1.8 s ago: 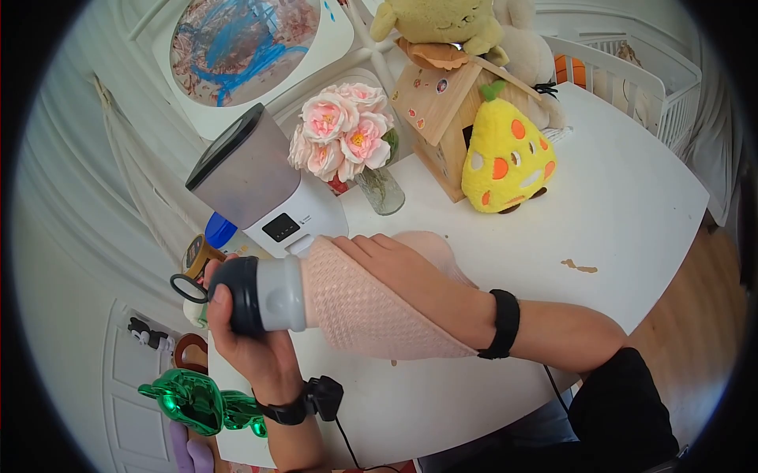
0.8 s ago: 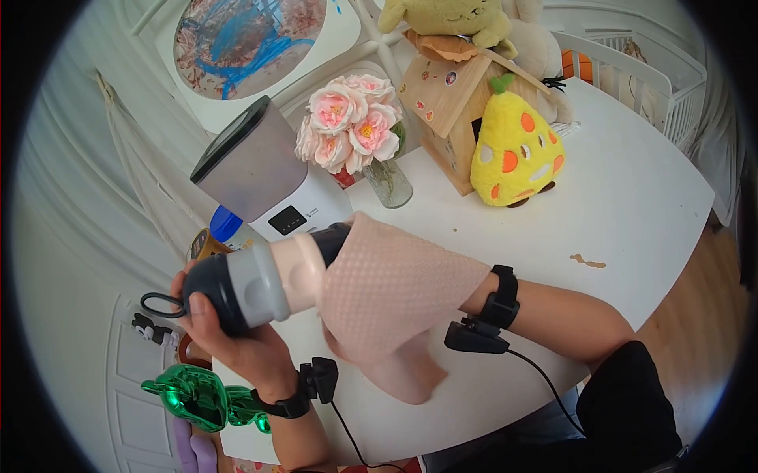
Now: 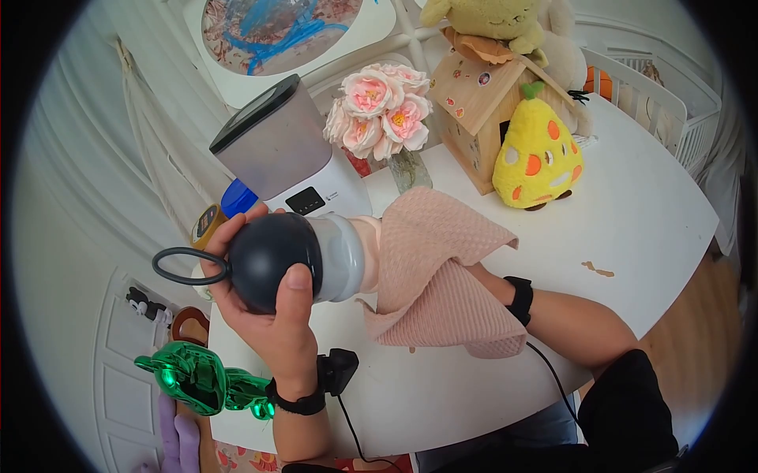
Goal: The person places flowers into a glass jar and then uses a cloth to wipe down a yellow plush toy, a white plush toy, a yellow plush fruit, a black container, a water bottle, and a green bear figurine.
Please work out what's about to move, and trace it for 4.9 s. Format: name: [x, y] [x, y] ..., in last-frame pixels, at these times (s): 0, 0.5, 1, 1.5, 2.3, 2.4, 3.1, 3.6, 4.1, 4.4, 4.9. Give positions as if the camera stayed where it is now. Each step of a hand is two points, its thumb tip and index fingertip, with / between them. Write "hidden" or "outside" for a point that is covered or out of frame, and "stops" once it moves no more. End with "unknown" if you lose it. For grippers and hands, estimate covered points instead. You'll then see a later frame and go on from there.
stacked container with black domed lid: [329, 258] [344, 273] [340, 284] [333, 297] [313, 288] [296, 288] [332, 296] [323, 302] [322, 276] [277, 245] [284, 268]
pink waffle cloth: [441, 270] [413, 286] [406, 284] [406, 291] [401, 295] [401, 289] [408, 308] [413, 296] [429, 316] [431, 328] [433, 335]
left hand: [303, 266]/[235, 219] [364, 281]/[309, 223] [331, 299]/[264, 233] [331, 325]/[255, 239] [260, 302]/[219, 229] [228, 302]/[197, 230] [312, 319]/[255, 228] [256, 360]/[207, 238] [265, 268]/[237, 220] [274, 234]/[239, 221] [270, 238]/[247, 235]
right hand: [393, 297]/[379, 268] [388, 326]/[383, 283] [344, 317]/[349, 267] [346, 320]/[342, 271] [349, 335]/[341, 291] [354, 334]/[347, 290] [347, 342]/[330, 287] [373, 328]/[367, 262] [372, 296]/[374, 246] [415, 314]/[402, 288] [418, 321]/[407, 296]

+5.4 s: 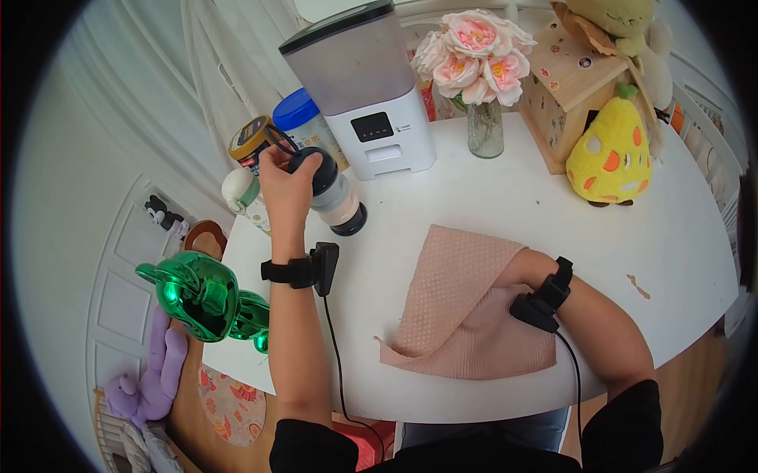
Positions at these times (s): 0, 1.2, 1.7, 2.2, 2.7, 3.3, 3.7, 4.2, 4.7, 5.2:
stacked container with black domed lid: [332, 194] [313, 201] [313, 201] [313, 201] [313, 201] [260, 210] [258, 209] [271, 200] stops
pink waffle cloth: [468, 305] [450, 301] [449, 303] [493, 319] [483, 333] [483, 333] [483, 333] [485, 321] [618, 203] [403, 207]
clear water bottle with white and green lid: [249, 199] [274, 213] [286, 235] [339, 329] [285, 332] [295, 286] [316, 281] [345, 295] [497, 228] hidden
left hand: [312, 157]/[285, 149] [254, 188]/[219, 178] [259, 205]/[220, 195] [321, 310]/[265, 281] [365, 338]/[326, 283] [346, 314]/[303, 256] [359, 317]/[306, 256] [383, 304]/[335, 246] [477, 260]/[454, 178] [459, 274]/[472, 202]
right hand: [458, 284]/[452, 263] [442, 276]/[433, 260] [441, 273]/[432, 259] [518, 269]/[517, 254] [290, 204]/[303, 143] [245, 208]/[247, 172] [259, 198]/[271, 164] [493, 298]/[493, 279] [626, 120]/[610, 91] [430, 239]/[416, 177]

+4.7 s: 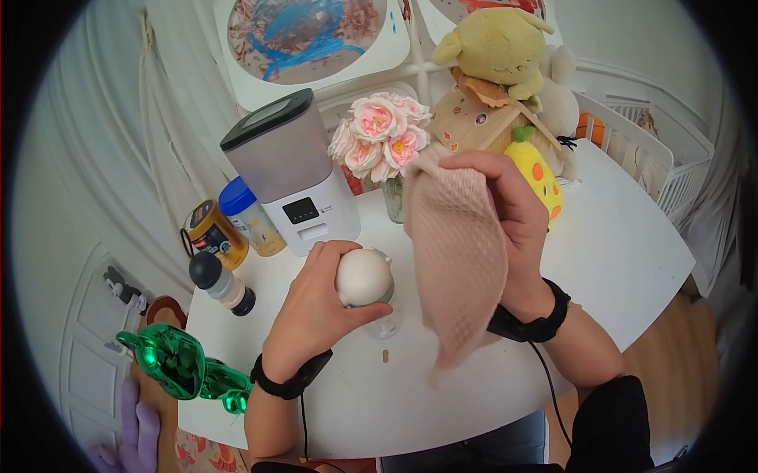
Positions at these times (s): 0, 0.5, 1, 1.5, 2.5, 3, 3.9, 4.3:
pink waffle cloth: [456, 254] [316, 280] [325, 303] [341, 311] [334, 317] [322, 318] [316, 291] [348, 299]
clear water bottle with white and green lid: [370, 289] hidden hidden hidden hidden hidden hidden [392, 364]
left hand: [382, 312]/[355, 253] [368, 325]/[370, 269] [354, 337]/[356, 285] [356, 338]/[354, 287] [357, 345]/[355, 290] [355, 343]/[350, 292] [340, 332]/[339, 288] [384, 285]/[377, 250]
right hand: [468, 184]/[447, 168] [335, 302]/[319, 259] [353, 320]/[337, 299] [348, 314]/[336, 280] [347, 305]/[348, 275] [348, 304]/[353, 286] [346, 298]/[338, 262] [363, 257]/[352, 235]

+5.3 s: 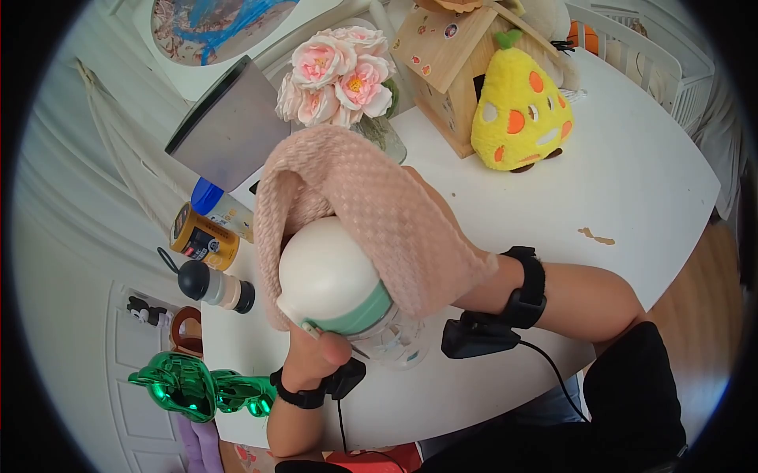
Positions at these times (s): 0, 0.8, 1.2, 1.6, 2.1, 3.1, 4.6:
pink waffle cloth: [367, 207] [278, 279] [252, 306] [264, 291] [261, 306] [289, 277] [258, 312]
clear water bottle with white and green lid: [353, 296] [237, 252] [366, 374] [369, 370] [368, 364] [364, 353] hidden
left hand: [301, 309]/[305, 269] [275, 263]/[252, 222] [208, 292]/[258, 228] [236, 265]/[266, 219] unknown
right hand: [341, 196]/[313, 211] [294, 299]/[299, 206] [286, 321]/[247, 212] [290, 310]/[254, 202] [298, 322]/[257, 242] [290, 288]/[277, 183] [284, 342]/[257, 224]

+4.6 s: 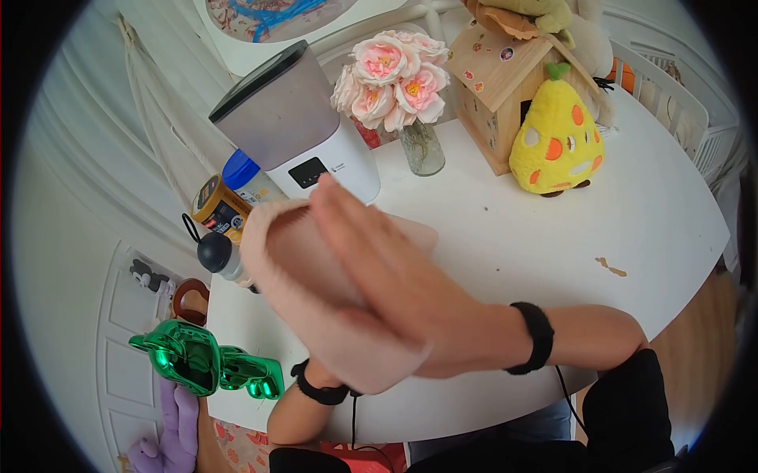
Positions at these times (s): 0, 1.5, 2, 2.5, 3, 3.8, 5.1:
pink waffle cloth: [314, 290] [316, 289] [346, 253] [331, 283] [346, 310] [359, 316] [382, 315]
clear water bottle with white and green lid: hidden hidden hidden [279, 263] [286, 278] [262, 292] [325, 285]
left hand: [275, 287]/[308, 227] [275, 280]/[321, 217] [297, 251]/[311, 213] [230, 258]/[271, 215] [191, 271]/[233, 221] [152, 284]/[189, 221] [212, 288]/[274, 212]
right hand: [334, 323]/[328, 203] [345, 311]/[311, 215] [359, 271]/[342, 186] [335, 316]/[327, 212] [340, 363]/[317, 243] [353, 361]/[339, 252] [349, 353]/[328, 266]

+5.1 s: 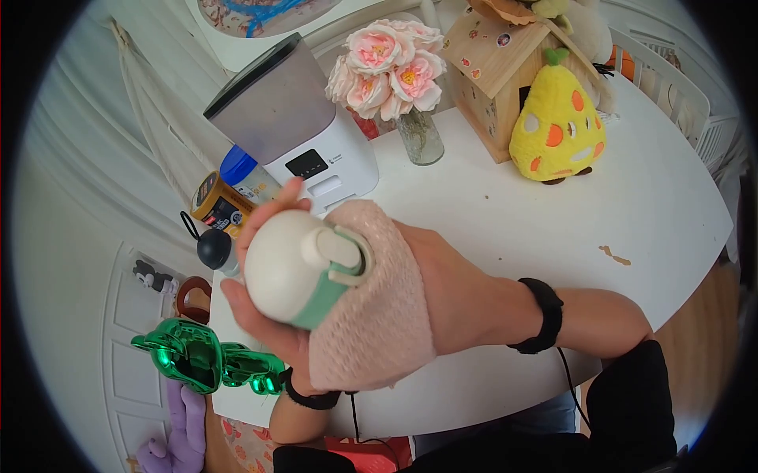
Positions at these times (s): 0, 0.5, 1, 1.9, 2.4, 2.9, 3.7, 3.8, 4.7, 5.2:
pink waffle cloth: [379, 307] [359, 323] [374, 322] [357, 327] [382, 341] [350, 315] [385, 370] [375, 341] [414, 344] [385, 351]
clear water bottle with white and green lid: [320, 278] [259, 296] [311, 297] [285, 296] [322, 326] [288, 283] [295, 327] [298, 303] [345, 325] [332, 306]
left hand: [204, 285]/[266, 205] [144, 284]/[173, 247] [224, 310]/[243, 254] [181, 290]/[207, 247] [236, 360]/[257, 267] [213, 308]/[204, 213] [205, 384]/[200, 242] [219, 345]/[217, 224] [346, 419]/[289, 275] [291, 430]/[274, 263]
right hand: [347, 347]/[323, 258] [352, 350]/[332, 268] [356, 364]/[333, 269] [348, 349]/[333, 269] [355, 380]/[335, 281] [341, 339]/[333, 238] [370, 401]/[316, 306] [358, 377]/[320, 283] [384, 402]/[305, 245] [339, 394]/[313, 260]

